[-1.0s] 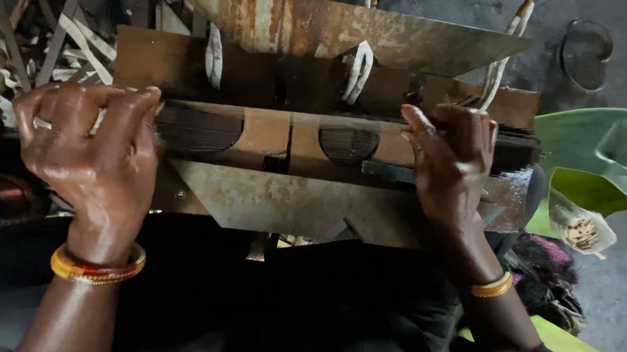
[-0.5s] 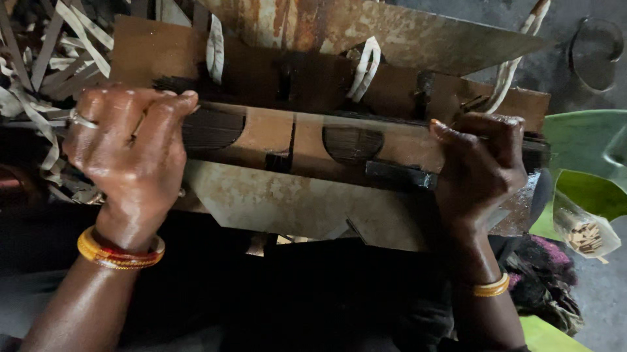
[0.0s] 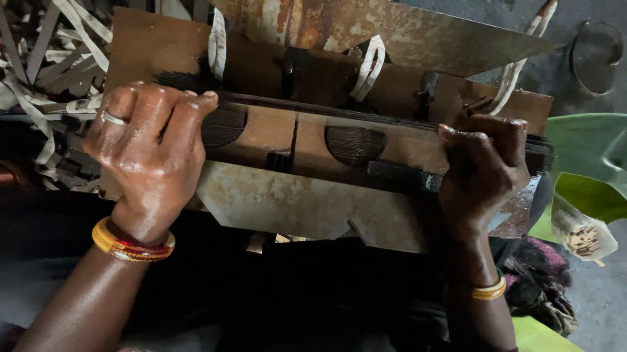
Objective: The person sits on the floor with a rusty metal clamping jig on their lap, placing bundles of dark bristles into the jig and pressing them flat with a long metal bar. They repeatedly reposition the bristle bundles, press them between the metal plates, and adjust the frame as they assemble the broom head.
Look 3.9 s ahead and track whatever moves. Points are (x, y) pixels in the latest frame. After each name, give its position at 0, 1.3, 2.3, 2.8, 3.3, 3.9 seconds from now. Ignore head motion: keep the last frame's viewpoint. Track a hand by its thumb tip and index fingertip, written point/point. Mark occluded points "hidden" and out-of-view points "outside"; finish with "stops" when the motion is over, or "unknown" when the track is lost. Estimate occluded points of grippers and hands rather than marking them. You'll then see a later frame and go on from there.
stack of long brown plates with dark bristles: (339, 133) (342, 132) (361, 124) (343, 137) stops
grey notched trapezoid metal plate: (325, 207) (325, 207) (325, 207) (342, 220) stops
left hand: (200, 95)/(199, 110) (207, 98)/(210, 109) (230, 111)/(223, 88) (330, 257)/(328, 178) (335, 244)/(324, 184) (339, 256)/(339, 177)
right hand: (447, 133)/(449, 136) (452, 138)/(454, 148) (471, 138)/(460, 110) (369, 246)/(390, 185) (362, 249)/(387, 192) (365, 245)/(396, 190)

